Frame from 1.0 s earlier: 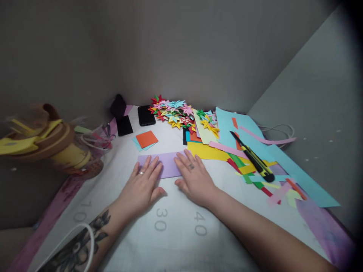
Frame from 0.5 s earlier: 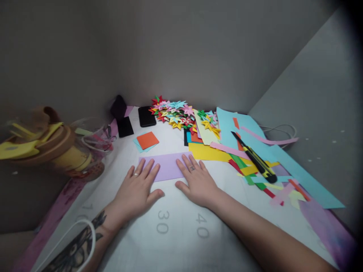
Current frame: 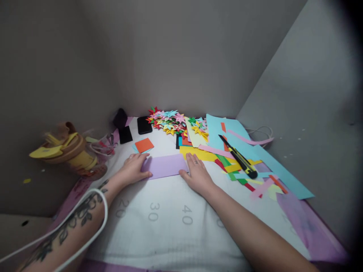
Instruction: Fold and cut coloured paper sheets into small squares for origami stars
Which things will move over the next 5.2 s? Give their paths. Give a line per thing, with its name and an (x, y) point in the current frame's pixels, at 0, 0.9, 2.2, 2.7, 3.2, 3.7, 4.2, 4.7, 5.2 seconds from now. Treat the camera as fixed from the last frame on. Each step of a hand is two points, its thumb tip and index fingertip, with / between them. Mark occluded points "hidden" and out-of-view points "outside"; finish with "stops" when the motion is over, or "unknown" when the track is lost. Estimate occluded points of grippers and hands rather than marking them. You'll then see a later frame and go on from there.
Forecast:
purple paper sheet: (165, 165) (170, 164) (161, 174) (161, 175) (165, 174) (163, 175) (161, 175) (159, 172) (159, 171)
left hand: (150, 173)/(148, 157) (154, 169)/(147, 160) (139, 188)/(142, 187) (154, 194)/(156, 177) (151, 186)/(149, 168) (156, 195)/(151, 169) (155, 187)/(158, 177) (144, 186)/(146, 184) (139, 178)/(137, 184)
right hand: (180, 171)/(187, 155) (191, 162)/(192, 160) (185, 176)/(181, 178) (173, 192)/(169, 172) (182, 182)/(181, 165) (172, 209)/(167, 188) (173, 183)/(167, 179) (177, 175)/(177, 178) (181, 168)/(184, 175)

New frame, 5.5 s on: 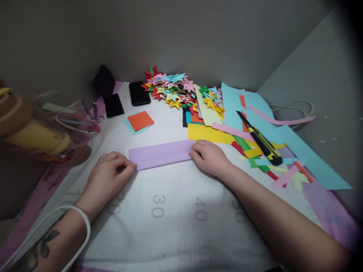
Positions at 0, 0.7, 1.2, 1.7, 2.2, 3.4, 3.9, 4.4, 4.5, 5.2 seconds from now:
left hand: (135, 164)/(131, 172) (135, 165)/(129, 173) (135, 163)/(128, 172) (135, 164)/(128, 171) (136, 167)/(162, 166) (151, 171)/(165, 165) (148, 177)/(166, 164) (148, 176)/(168, 163) (147, 176)/(167, 163) (116, 181)/(124, 175)
right hand: (191, 151)/(193, 158) (190, 152)/(193, 156) (190, 152)/(194, 157) (191, 152)/(194, 156) (190, 152)/(193, 155) (192, 150)/(195, 155) (194, 150)/(195, 148) (179, 177)/(177, 160) (187, 171)/(187, 158) (195, 159)/(192, 156)

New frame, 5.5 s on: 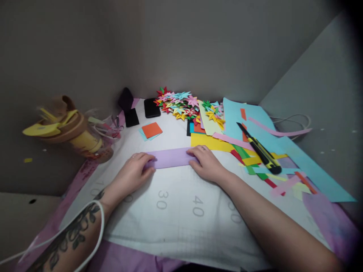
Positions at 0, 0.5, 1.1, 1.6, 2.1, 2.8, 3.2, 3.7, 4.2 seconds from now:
left hand: (150, 166)/(153, 160) (151, 164)/(148, 168) (152, 163)/(148, 167) (150, 163)/(151, 160) (158, 167)/(179, 165) (159, 167)/(179, 164) (157, 169)/(177, 165) (119, 187)/(138, 171) (177, 161)/(177, 156)
right hand: (191, 160)/(187, 154) (192, 157)/(194, 161) (192, 156)/(194, 160) (192, 157)/(193, 157) (192, 157)/(192, 156) (190, 173)/(185, 163) (200, 169)/(197, 161) (200, 168)/(197, 164) (201, 159)/(193, 153)

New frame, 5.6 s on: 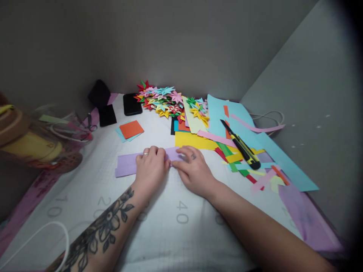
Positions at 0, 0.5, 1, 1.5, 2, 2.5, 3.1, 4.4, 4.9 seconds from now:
left hand: (166, 160)/(163, 157) (167, 161)/(163, 158) (165, 161)/(161, 158) (127, 159)/(125, 160) (131, 176)/(126, 173) (129, 169)/(126, 173) (124, 169)/(119, 172) (133, 168)/(132, 153) (112, 159)/(121, 157)
right hand: (180, 165)/(172, 161) (186, 169)/(182, 165) (174, 180)/(168, 166) (165, 192)/(162, 169) (149, 171)/(153, 167) (151, 166)/(155, 167) (148, 174)/(141, 172) (173, 195)/(159, 186) unknown

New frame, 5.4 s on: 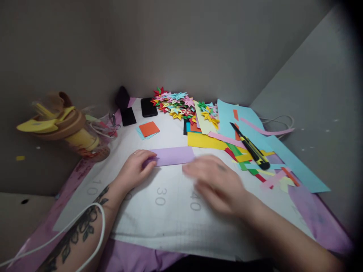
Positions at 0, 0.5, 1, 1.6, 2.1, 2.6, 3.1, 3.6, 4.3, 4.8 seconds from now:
black and yellow utility knife: (252, 149) (252, 149) (252, 149) (252, 149) (252, 149) (249, 144) (225, 144) (224, 163) (219, 168) (213, 159)
left hand: (155, 162)/(156, 157) (156, 159)/(153, 163) (154, 159)/(155, 156) (157, 166)/(168, 167) (129, 174)/(142, 171) (121, 176)/(127, 162) (185, 169)/(186, 150) (189, 165)/(186, 148) (189, 165)/(186, 148) (182, 169)/(179, 149)
right hand: (192, 170)/(181, 162) (190, 156)/(191, 159) (188, 158)/(181, 154) (181, 167)/(170, 166) (196, 165)/(189, 163) (239, 144)/(239, 137) (232, 149)/(225, 139) (228, 164)/(213, 158) (225, 169)/(210, 164) (219, 161)/(205, 156)

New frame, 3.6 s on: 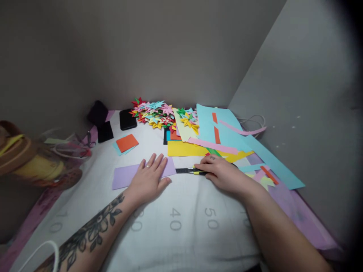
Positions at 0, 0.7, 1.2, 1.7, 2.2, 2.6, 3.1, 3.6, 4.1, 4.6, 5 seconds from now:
purple paper sheet: (144, 173) (145, 173) (147, 178) (144, 187) (145, 187) (144, 187) (146, 187) stops
black and yellow utility knife: (204, 172) (198, 178) (193, 169) (196, 171) (196, 175) (191, 177) (187, 184) (177, 191) (174, 193) (171, 197) (159, 208)
left hand: (169, 178)/(167, 159) (169, 179)/(167, 159) (162, 184)/(158, 162) (140, 205)/(159, 177) (133, 211)/(159, 177) stops
right hand: (208, 172)/(193, 168) (205, 180)/(190, 175) (199, 171)/(186, 166) (200, 171)/(187, 168) (200, 175)/(185, 172) (198, 179)/(182, 175) (190, 184)/(176, 181) (182, 193)/(167, 189) (178, 195)/(163, 192) (175, 199)/(160, 196) (165, 213)/(150, 208)

